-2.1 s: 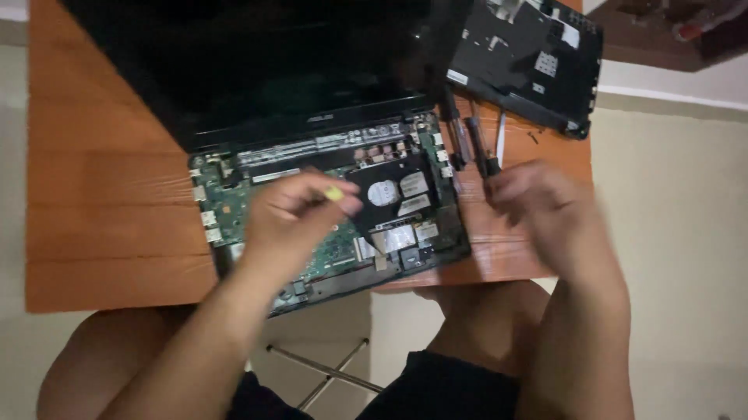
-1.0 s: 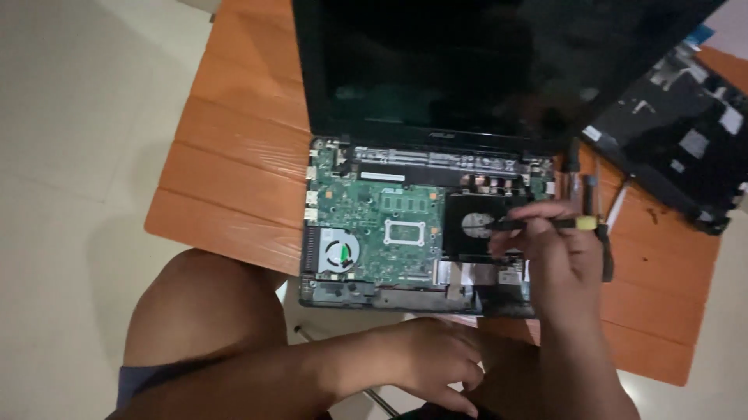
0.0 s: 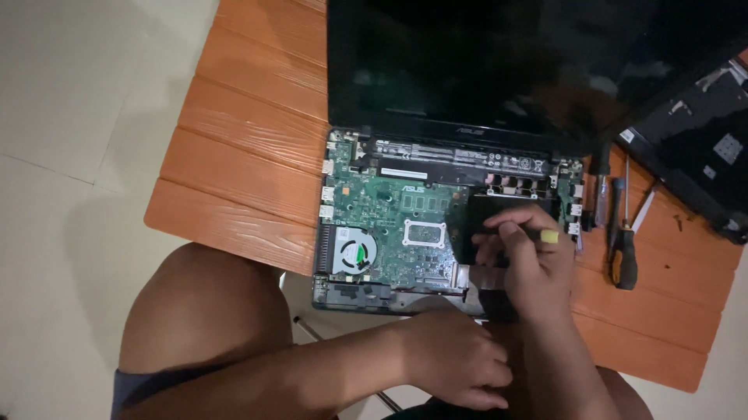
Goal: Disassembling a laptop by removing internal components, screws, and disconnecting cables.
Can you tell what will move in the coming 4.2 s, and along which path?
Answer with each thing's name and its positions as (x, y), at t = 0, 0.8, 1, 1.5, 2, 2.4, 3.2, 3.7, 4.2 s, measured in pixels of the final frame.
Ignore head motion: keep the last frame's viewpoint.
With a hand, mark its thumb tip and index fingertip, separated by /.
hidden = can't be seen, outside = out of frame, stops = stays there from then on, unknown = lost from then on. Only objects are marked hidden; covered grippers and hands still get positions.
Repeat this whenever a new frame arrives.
black precision screwdriver with yellow cap: (520, 237) (495, 245) (496, 245) (497, 246) (499, 246) (501, 245) (547, 204) (529, 219) (476, 238)
right hand: (506, 224)/(490, 227) (481, 231)/(462, 235) (481, 230)/(464, 234) (482, 232)/(464, 237) (484, 230)/(466, 234) (485, 231)/(466, 238) (544, 207)/(547, 197) (534, 210)/(520, 214) (462, 242)/(459, 220)

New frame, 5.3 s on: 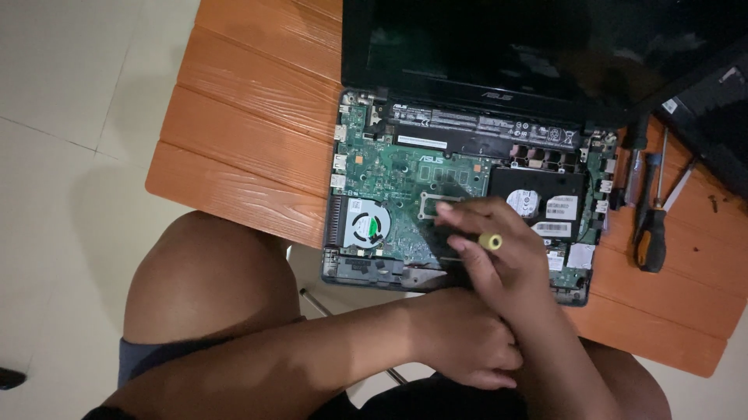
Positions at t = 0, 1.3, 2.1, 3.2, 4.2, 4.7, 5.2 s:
black precision screwdriver with yellow cap: (467, 234) (456, 237) (459, 237) (461, 235) (478, 226) (543, 209) (589, 200)
left hand: (513, 381)/(500, 364) (480, 264)/(471, 241) (487, 265)/(464, 240) (487, 260)/(465, 234) (470, 241)/(465, 223) (416, 234)/(435, 227) (403, 217)/(406, 244)
right hand: (458, 237)/(447, 209) (455, 237)/(462, 245) (459, 241)/(445, 229) (458, 238)/(457, 233) (458, 236)/(450, 224) (524, 215)/(511, 205) (579, 203)/(568, 188)

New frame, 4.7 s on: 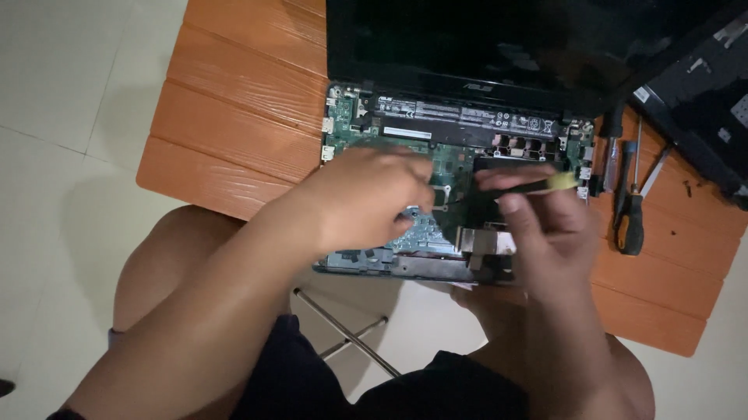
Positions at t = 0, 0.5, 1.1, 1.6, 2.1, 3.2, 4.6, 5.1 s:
black precision screwdriver with yellow cap: (524, 189) (567, 179) (561, 189) (566, 220) (571, 243) (702, 236) outside (707, 205)
tiny black screw: hidden hidden (484, 179) (508, 197) hidden (673, 231) (679, 237) (679, 237)
left hand: (405, 221)/(424, 214) (392, 205)/(396, 231) (478, 183)/(478, 182) (506, 199)/(502, 185) (510, 219)/(508, 206) (499, 191)/(498, 181) (515, 369)/(510, 351) (509, 349)/(503, 332)
right hand: (506, 195)/(494, 186) (557, 181)/(547, 169) (514, 189)/(512, 179) (511, 197)/(514, 184) (570, 214)/(587, 213) (673, 240)/(679, 235) outside (704, 185)/(696, 181)

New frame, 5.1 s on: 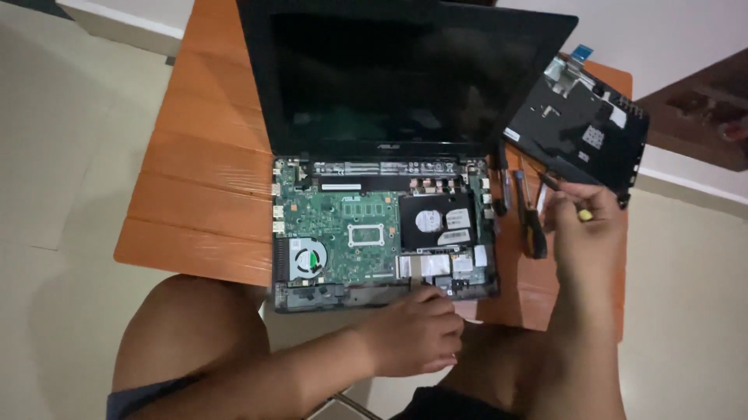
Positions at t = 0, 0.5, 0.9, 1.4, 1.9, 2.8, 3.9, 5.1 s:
black precision screwdriver with yellow cap: (573, 208) (487, 200) (428, 211) (429, 220) (435, 230) (394, 255) (375, 275) (364, 272)
left hand: (457, 358)/(450, 344) (455, 364)/(452, 344) (458, 368)/(451, 351) (456, 369)/(454, 349) (453, 370)/(447, 351) (392, 266)/(386, 252) (372, 296)/(372, 278) (368, 289)/(354, 275)
right hand: (566, 193)/(560, 191) (479, 194)/(470, 186) (434, 204)/(424, 210) (429, 211)/(422, 218) (430, 219)/(424, 233) (385, 267)/(384, 259) (367, 288)/(366, 271) (357, 278)/(364, 278)

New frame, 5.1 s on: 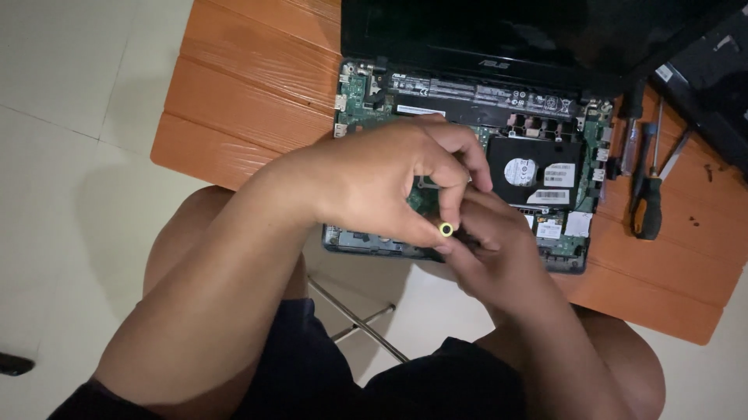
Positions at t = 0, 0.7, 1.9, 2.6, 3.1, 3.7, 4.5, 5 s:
black precision screwdriver with yellow cap: (445, 229) (447, 226) (448, 226) (448, 227) (452, 178) (470, 169) (453, 103) (457, 94)
left hand: (453, 253)/(440, 233) (456, 254)/(442, 233) (452, 248)/(440, 230) (452, 246)/(443, 232) (462, 185)/(452, 155) (477, 166)/(467, 137) (418, 62)/(416, 52) (430, 54)/(419, 57)
right hand: (433, 233)/(437, 233) (431, 234)/(441, 232) (431, 235)/(426, 222) (427, 234)/(422, 222) (418, 233)/(412, 226) (414, 229)/(411, 224) (639, 219)/(640, 211) (721, 223)/(703, 222)

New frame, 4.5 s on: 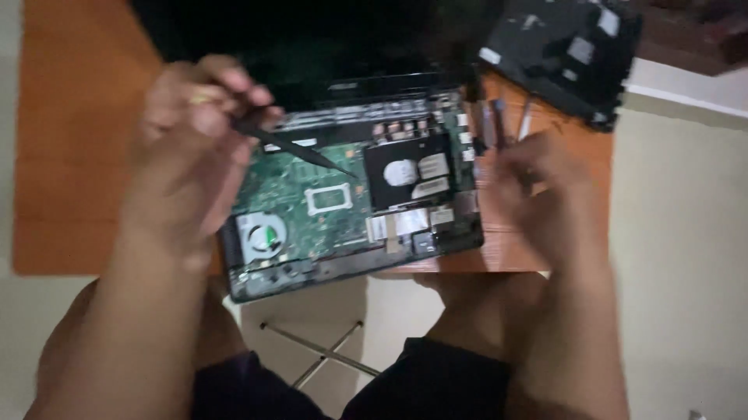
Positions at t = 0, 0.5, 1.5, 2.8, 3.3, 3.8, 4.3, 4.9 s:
black precision screwdriver with yellow cap: (275, 140) (288, 127) (362, 178) (394, 194) (392, 212) (391, 224) stops
left hand: (221, 114)/(219, 105) (243, 100)/(236, 105) (370, 173)/(367, 154) (391, 203)/(395, 182) (395, 223)/(391, 209) (393, 236)/(384, 225) (392, 235)/(383, 225) (388, 235)/(391, 221)
right hand: (506, 183)/(502, 177) (580, 164)/(570, 166) (375, 207)/(371, 183) (388, 219)/(387, 213) (374, 219)/(386, 217) (375, 228)/(387, 232) (381, 226)/(395, 229) (375, 230)/(382, 223)

